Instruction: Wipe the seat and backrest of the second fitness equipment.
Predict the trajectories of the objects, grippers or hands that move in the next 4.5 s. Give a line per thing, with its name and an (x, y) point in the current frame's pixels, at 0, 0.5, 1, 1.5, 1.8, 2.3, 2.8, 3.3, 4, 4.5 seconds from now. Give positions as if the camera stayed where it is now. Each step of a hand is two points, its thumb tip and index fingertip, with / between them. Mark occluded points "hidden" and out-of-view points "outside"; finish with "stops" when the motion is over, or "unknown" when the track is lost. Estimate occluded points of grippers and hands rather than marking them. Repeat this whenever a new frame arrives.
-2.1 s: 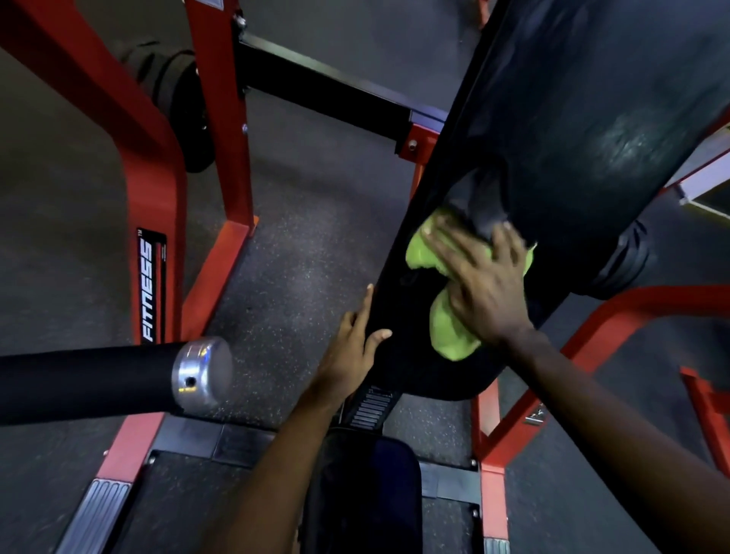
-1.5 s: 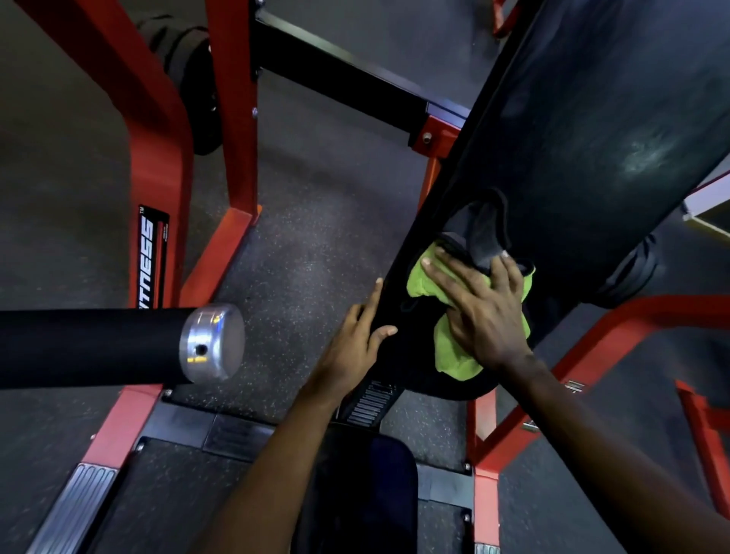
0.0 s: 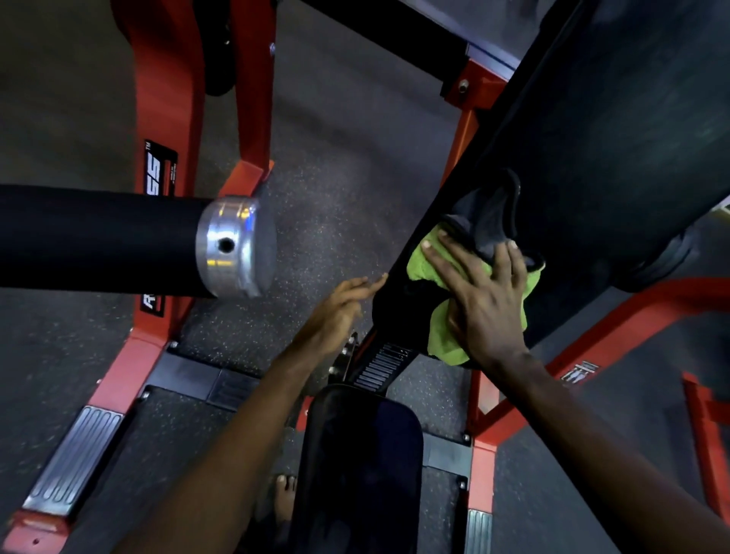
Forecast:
green and gray cleaning cloth: (473, 274) (449, 296) (433, 315) (474, 323) (479, 319) (451, 318) (516, 334) (549, 306) (560, 316) (579, 308)
left hand: (355, 307)/(387, 277) (343, 252)/(387, 279) (371, 239)/(404, 254) (430, 280)/(409, 248) (425, 273)/(408, 249) (397, 246)/(413, 250) (455, 239)/(437, 213) (462, 209)/(446, 198) (460, 211)/(438, 191) (460, 214)/(443, 199)
right hand: (471, 292)/(441, 236) (448, 314)/(418, 261) (432, 337)/(395, 303) (460, 344)/(467, 290) (470, 333)/(482, 278) (447, 339)/(425, 291) (501, 342)/(541, 298) (529, 320)/(572, 269) (547, 325)/(593, 288) (567, 309)/(613, 271)

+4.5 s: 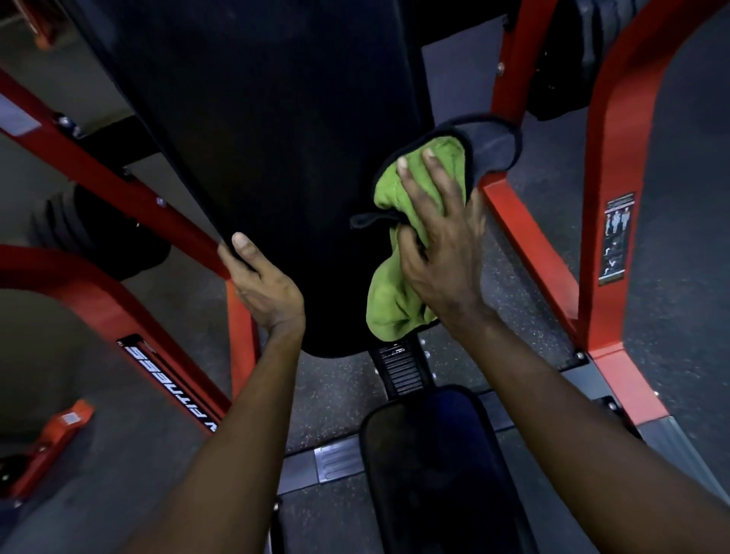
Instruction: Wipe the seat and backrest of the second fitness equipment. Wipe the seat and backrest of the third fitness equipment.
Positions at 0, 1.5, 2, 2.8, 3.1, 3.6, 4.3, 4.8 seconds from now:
green and gray cleaning cloth: (416, 217) (336, 376) (325, 421) (400, 311) (204, 140) hidden hidden hidden
left hand: (239, 242)/(239, 235) (277, 272)/(263, 266) (276, 274)/(267, 260) (202, 232)/(218, 241) outside unknown
right hand: (410, 226)/(408, 161) (362, 346)/(382, 338) (328, 379)/(339, 374) (337, 246)/(362, 211) outside unknown

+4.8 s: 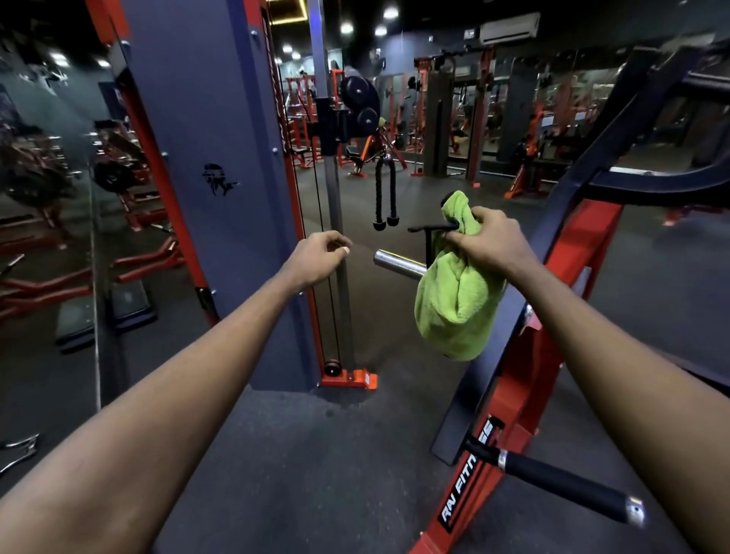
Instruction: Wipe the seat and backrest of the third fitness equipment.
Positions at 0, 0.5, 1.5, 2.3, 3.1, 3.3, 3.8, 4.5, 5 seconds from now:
green and gray cleaning cloth: (457, 283) (414, 235) (399, 206) (443, 185) (468, 177) (472, 171) (457, 162) (412, 154) (379, 153)
left hand: (346, 249)/(352, 245) (338, 216)/(344, 214) (355, 187)/(361, 186) (413, 164)/(418, 164) (436, 159)/(439, 159) (438, 154)/(440, 154) (424, 151)/(423, 152) (379, 147)/(379, 147) (349, 148)/(347, 149)
right hand: (447, 233)/(456, 225) (404, 193)/(416, 189) (400, 164)/(412, 163) (446, 159)/(455, 158) (467, 156)/(474, 154) (470, 150)/(477, 148) (454, 145)/(458, 143) (407, 140)/(407, 139) (373, 139)/(372, 139)

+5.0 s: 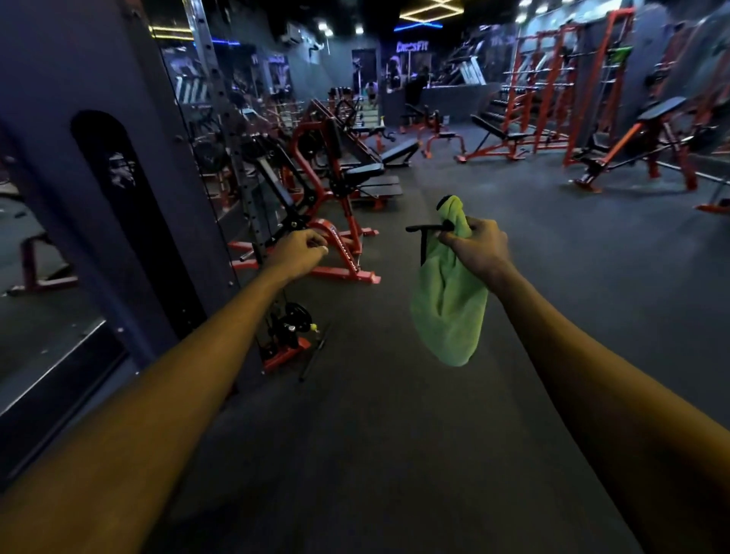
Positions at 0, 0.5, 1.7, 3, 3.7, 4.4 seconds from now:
green and gray cleaning cloth: (448, 288) (422, 217) (411, 153) (380, 127) (365, 130) (342, 129)
left hand: (325, 249)/(326, 246) (351, 189)/(352, 188) (366, 141)/(364, 141) (347, 129)/(347, 128) (339, 127)/(334, 123) (334, 125)/(329, 120)
right hand: (437, 231)/(446, 222) (413, 176)/(419, 172) (407, 133)/(407, 131) (375, 115)/(375, 113) (360, 119)/(360, 120) (338, 122)/(337, 120)

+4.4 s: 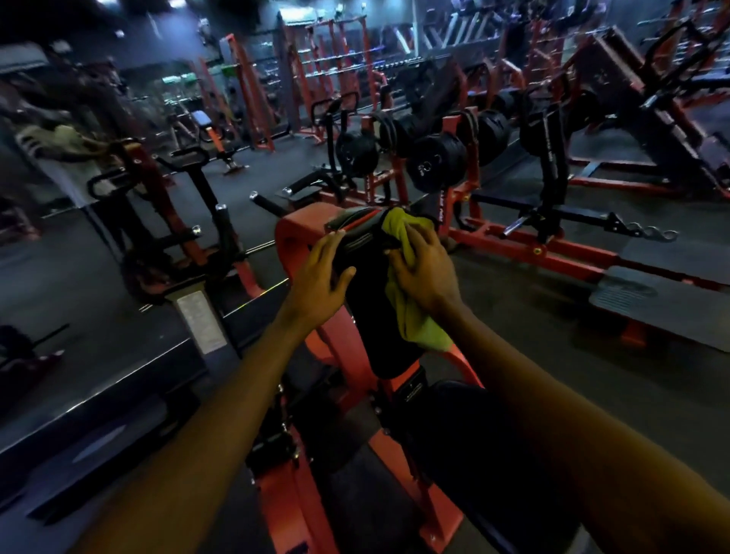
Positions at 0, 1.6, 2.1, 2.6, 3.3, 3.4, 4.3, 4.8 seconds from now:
green and gray cleaning cloth: (411, 280) hidden hidden (377, 329) (401, 360) (401, 374) (405, 347) (413, 318)

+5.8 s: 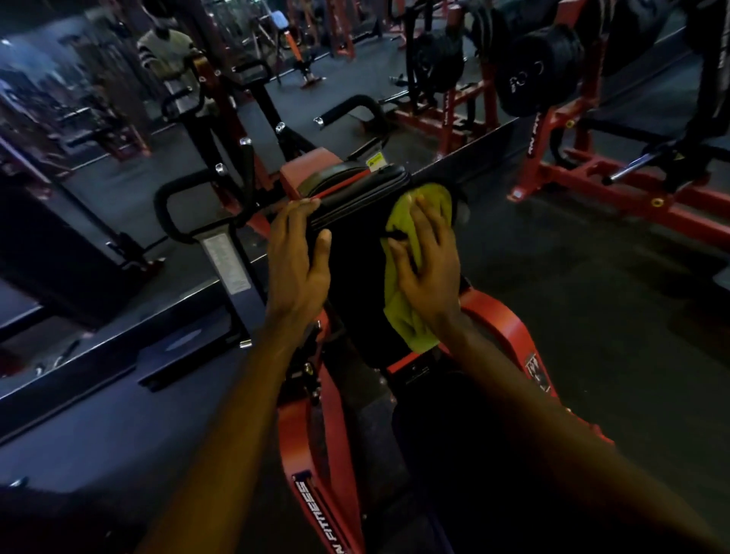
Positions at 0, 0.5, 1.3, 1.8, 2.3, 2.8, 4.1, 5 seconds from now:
green and gray cleaning cloth: (413, 260) (431, 294) (441, 321) (402, 372) (369, 416) (364, 430) (393, 246) (481, 438)
left hand: (321, 231)/(317, 206) (377, 219)/(357, 175) (364, 235)/(342, 195) (357, 292)/(303, 259) (354, 298)/(330, 278) (318, 259)/(295, 227) (323, 250)/(297, 211) (411, 444)/(404, 428)
right hand: (395, 239)/(411, 204) (419, 268)/(435, 245) (409, 313)/(430, 283) (417, 341)/(439, 336) (387, 366)/(379, 365) (375, 375)/(380, 361) (368, 208)/(372, 175) (433, 443)/(454, 401)

